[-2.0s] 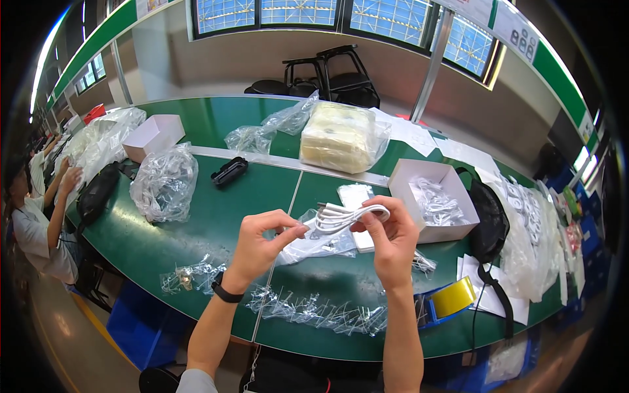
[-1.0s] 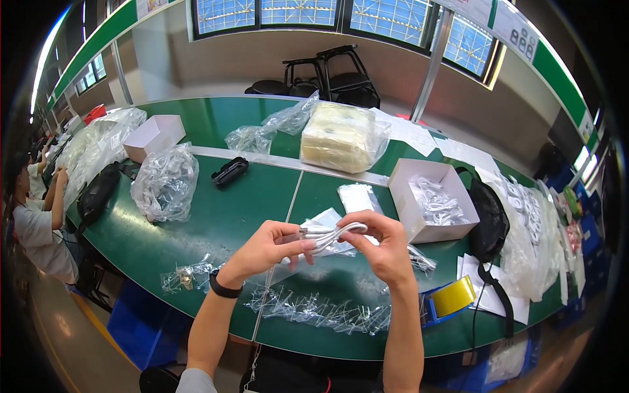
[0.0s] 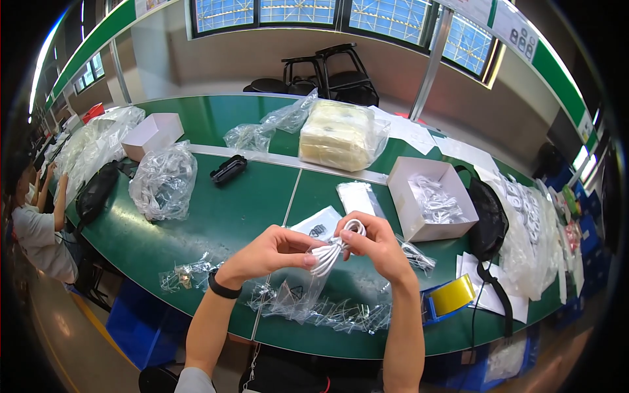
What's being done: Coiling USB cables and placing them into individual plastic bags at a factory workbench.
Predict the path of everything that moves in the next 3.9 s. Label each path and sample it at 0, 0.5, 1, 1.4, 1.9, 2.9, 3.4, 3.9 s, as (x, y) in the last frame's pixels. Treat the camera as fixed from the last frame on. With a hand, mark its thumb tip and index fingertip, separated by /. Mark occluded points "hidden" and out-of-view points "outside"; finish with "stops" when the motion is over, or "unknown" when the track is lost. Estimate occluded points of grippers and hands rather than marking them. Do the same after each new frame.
coiled white USB cable: (332, 250) (332, 242) (320, 240) (314, 243) (309, 240) hidden hidden hidden
small clear plastic bag: (305, 285) (308, 273) (307, 258) (310, 249) (307, 240) hidden hidden hidden
left hand: (313, 259)/(326, 245) (321, 262)/(330, 243) (317, 241)/(320, 228) (320, 240)/(323, 222) (307, 228)/(315, 220) (207, 192)/(217, 189) (168, 193)/(164, 184) (167, 177)/(165, 166)
right hand: (340, 234)/(337, 236) (330, 235)/(332, 229) (327, 227)/(329, 226) (322, 227)/(330, 231) (322, 228)/(322, 226) (451, 210)/(449, 210) (306, 246)/(317, 224) (312, 250)/(313, 246)

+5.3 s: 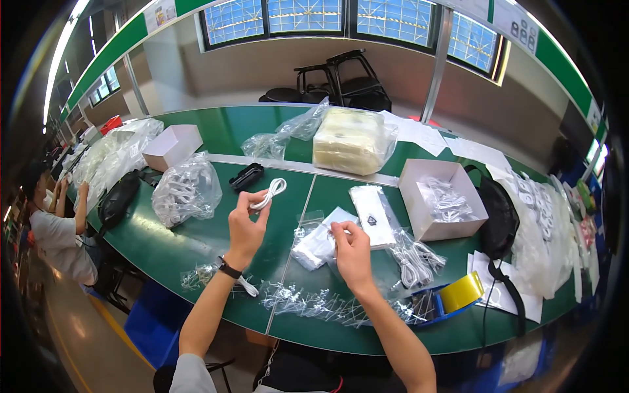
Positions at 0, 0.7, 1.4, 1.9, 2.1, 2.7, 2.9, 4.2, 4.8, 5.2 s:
coiled white USB cable: (267, 196) (286, 235) (291, 241) (311, 240) (335, 223) (360, 217) (364, 209) (351, 219) (337, 246) (343, 246)
small clear plastic bag: (314, 228) (337, 209) (290, 199) (269, 201) (281, 207) (310, 227) (311, 219) (319, 230) (314, 250) (321, 256)
left hand: (268, 200)/(261, 194) (302, 208)/(303, 206) (281, 199)/(298, 194) (255, 189)/(263, 186) (276, 197)/(280, 197) (312, 232)/(313, 230) (307, 224)/(309, 224) (313, 226)/(311, 230) (320, 238)/(317, 238) (326, 249)/(324, 247)
right hand: (335, 223)/(330, 234) (342, 220)/(342, 218) (295, 264)/(305, 245) (315, 241)/(316, 233) (349, 221)/(352, 208) (365, 216)/(371, 196) (379, 203)/(379, 190) (350, 225)/(350, 214) (343, 243)/(342, 243) (341, 249)/(342, 244)

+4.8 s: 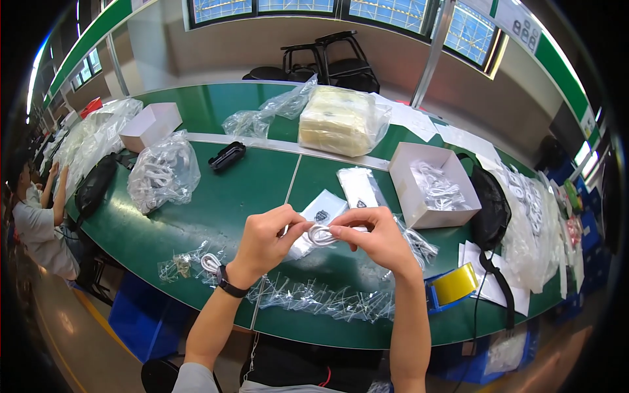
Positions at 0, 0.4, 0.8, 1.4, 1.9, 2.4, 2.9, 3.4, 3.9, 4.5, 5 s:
coiled white USB cable: (326, 235) (333, 235) (333, 227) (333, 223) (317, 246) (314, 241) (318, 234) (314, 252) (317, 246) (314, 241) (324, 233)
small clear plastic bag: (301, 239) (308, 245) (303, 243) (311, 256) (309, 260) (312, 246) (316, 239) (312, 257) (317, 244) (314, 239) (324, 236)
left hand: (308, 225)/(304, 225) (314, 237)/(311, 235) (322, 239)/(324, 224) (328, 238)/(331, 219) (329, 240)/(335, 235) (324, 234)/(326, 218) (325, 238)/(323, 203) (316, 227)/(327, 198) (321, 231)/(328, 218) (319, 226)/(320, 219) (313, 221)/(315, 212)
right hand: (334, 232)/(331, 231) (331, 238)/(331, 232) (328, 228)/(336, 199) (336, 213)/(345, 194) (330, 220)/(330, 212) (329, 219)/(325, 210) (329, 216)/(325, 218) (332, 218)/(328, 226) (337, 214)/(336, 218) (333, 213)/(332, 213) (325, 216)/(327, 208)

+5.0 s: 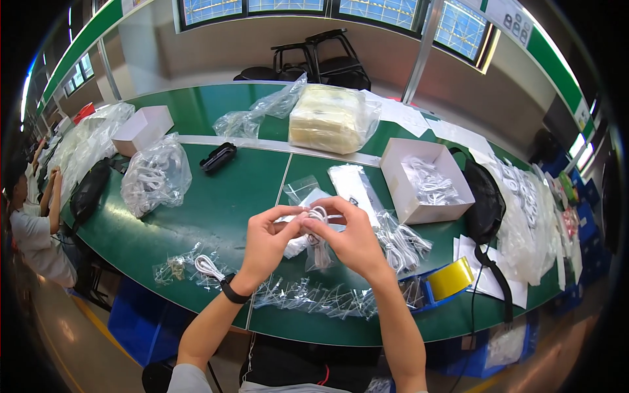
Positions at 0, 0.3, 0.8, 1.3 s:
coiled white USB cable: (316, 231) (351, 215) hidden hidden
small clear plastic bag: (316, 234) (348, 219) hidden hidden
left hand: (304, 219)/(306, 210) (305, 220)/(309, 199) (201, 265)/(205, 244) (218, 274)/(222, 264)
right hand: (316, 214)/(318, 206) (355, 196)/(352, 193) (392, 195)/(396, 190) (293, 246)/(293, 232)

